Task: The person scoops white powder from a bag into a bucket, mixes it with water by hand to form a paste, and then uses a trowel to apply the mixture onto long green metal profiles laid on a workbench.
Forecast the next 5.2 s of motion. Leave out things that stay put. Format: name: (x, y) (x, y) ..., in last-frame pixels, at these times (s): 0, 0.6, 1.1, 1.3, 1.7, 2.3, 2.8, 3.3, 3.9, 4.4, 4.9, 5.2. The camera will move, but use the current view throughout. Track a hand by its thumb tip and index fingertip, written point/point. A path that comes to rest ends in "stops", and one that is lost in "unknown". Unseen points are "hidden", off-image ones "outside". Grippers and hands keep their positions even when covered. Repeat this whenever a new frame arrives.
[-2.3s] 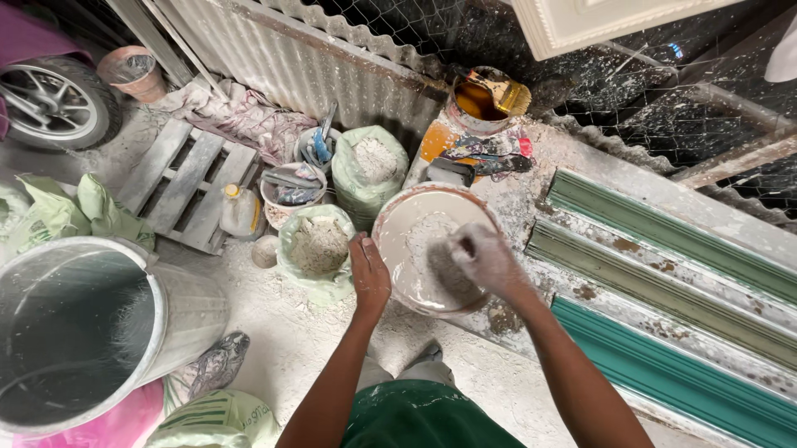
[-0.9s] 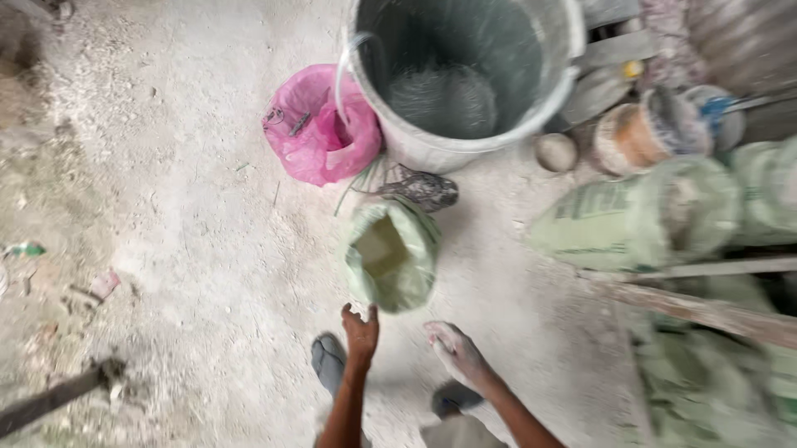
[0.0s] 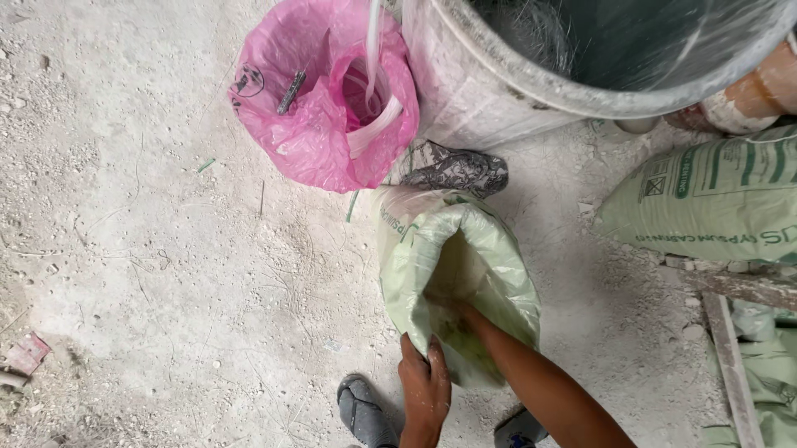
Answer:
handful of white powder: hidden (498, 329) outside outside outside hidden hidden hidden hidden hidden hidden hidden
left hand: (435, 338)/(426, 338) (428, 377)/(445, 358) outside outside outside unknown
right hand: (424, 301)/(422, 288) (473, 344)/(471, 333) outside unknown

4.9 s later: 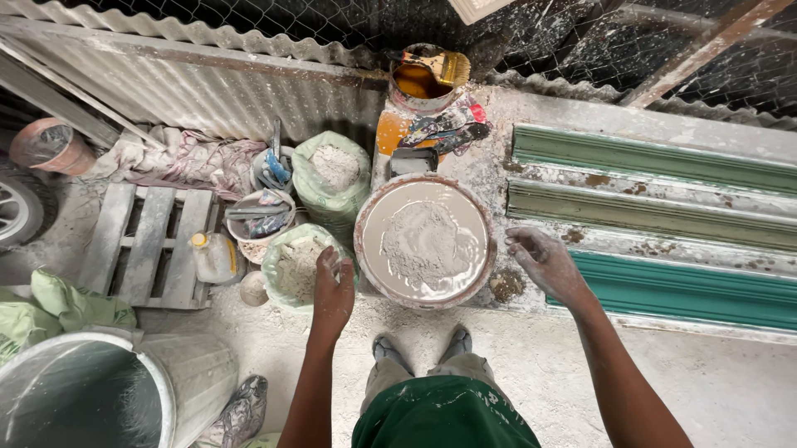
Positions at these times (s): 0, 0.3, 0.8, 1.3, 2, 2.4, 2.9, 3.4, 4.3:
left hand: (348, 259)/(330, 247) (367, 253)/(344, 242) (352, 254)/(337, 249) (322, 271)/(320, 264) (328, 268)/(324, 266) (330, 267)/(338, 264) (340, 262)/(341, 258) (355, 254)/(342, 253) (355, 254)/(348, 253)
right hand: (513, 251)/(508, 236) (515, 252)/(510, 239) (486, 209)/(484, 205) (465, 204)/(459, 207) (430, 191)/(428, 183) (438, 189)/(432, 185) (437, 180)/(432, 182) (440, 188)/(434, 186) (404, 198)/(410, 211)

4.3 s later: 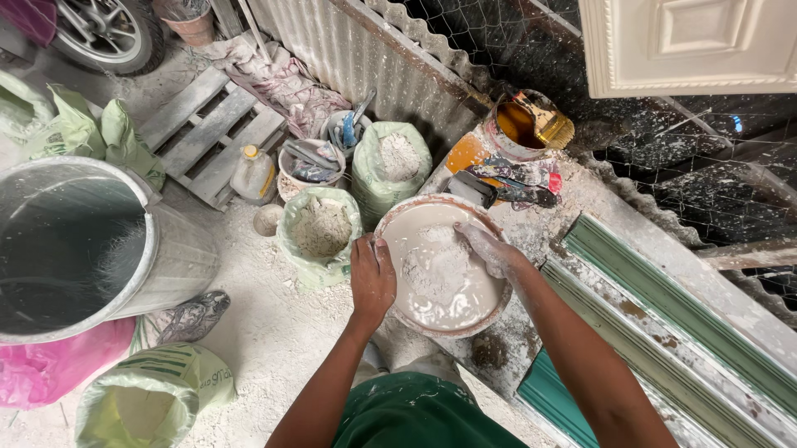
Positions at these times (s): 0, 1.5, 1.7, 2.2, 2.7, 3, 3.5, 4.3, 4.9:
left hand: (382, 241)/(375, 237) (379, 243)/(375, 238) (377, 244)/(374, 239) (376, 245)/(374, 240) (376, 244)/(373, 240) (376, 243)/(372, 239) (370, 238)/(371, 235) (353, 242)/(352, 236) (364, 241)/(370, 243)
right hand: (451, 221)/(448, 235) (440, 226)/(439, 227) (428, 224)/(426, 228) (428, 247)/(436, 250) (429, 299)/(429, 291) (446, 304)/(444, 295) (432, 290)/(435, 275) (426, 277)/(426, 264) (440, 292)/(441, 275)

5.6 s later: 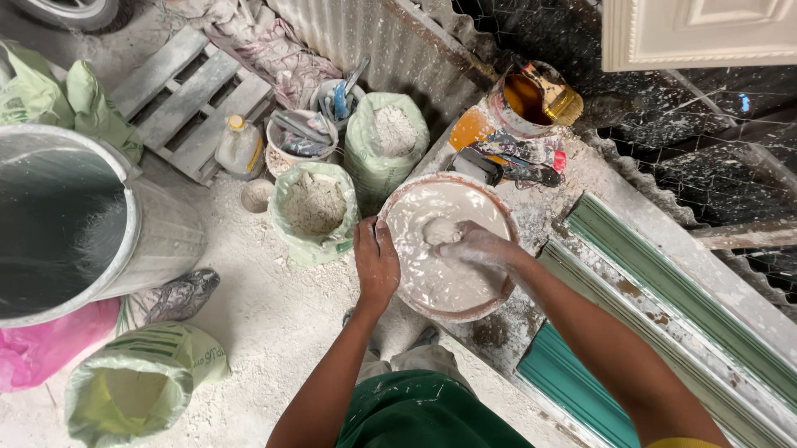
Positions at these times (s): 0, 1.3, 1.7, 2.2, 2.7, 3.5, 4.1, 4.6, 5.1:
right hand: (436, 255)/(437, 242) (441, 262)/(450, 266) (419, 245)/(429, 248) (426, 265)/(436, 265) (442, 260)/(451, 261) (443, 264)/(449, 263) (439, 266)/(441, 259) (439, 258)/(438, 253) (421, 273)/(420, 263)

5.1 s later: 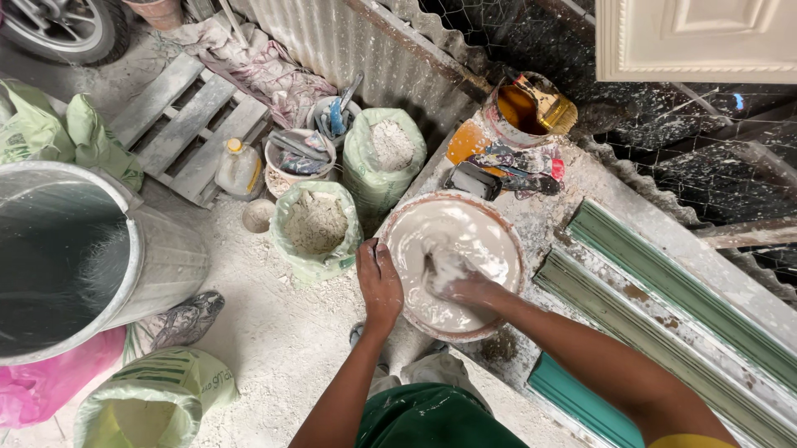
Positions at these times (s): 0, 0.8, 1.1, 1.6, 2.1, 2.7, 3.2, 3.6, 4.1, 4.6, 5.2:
right hand: (426, 288)/(425, 277) (427, 287)/(425, 273) (429, 273)/(427, 260) (421, 287)/(420, 274) (432, 278)/(429, 264) (431, 298)/(427, 282) (454, 280)/(452, 270) (453, 276)/(453, 270) (446, 276)/(443, 274) (432, 277)/(435, 278) (436, 283)/(436, 281)

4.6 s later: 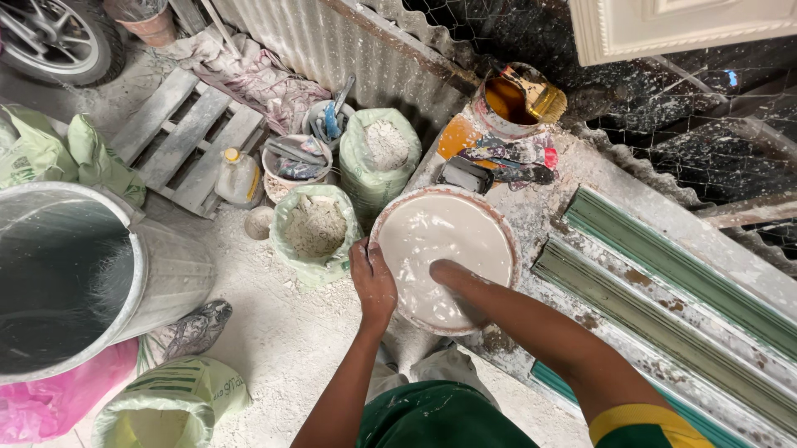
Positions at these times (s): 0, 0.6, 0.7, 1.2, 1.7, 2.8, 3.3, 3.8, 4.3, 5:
left hand: (373, 244)/(372, 239) (373, 244)/(372, 240) (373, 244)/(371, 240) (372, 245)/(372, 241) (373, 246)/(372, 241) (374, 245)/(373, 240) (370, 244)/(371, 239) (361, 241)/(365, 242) stops
right hand: (432, 273)/(436, 274) (435, 279)/(436, 277) (427, 275)/(428, 274) (431, 282)/(432, 277) (462, 279)/(463, 277) (424, 284)/(424, 278) (412, 282)/(415, 271) (392, 295)/(396, 275) (389, 300)/(377, 285) (405, 296)/(401, 285)

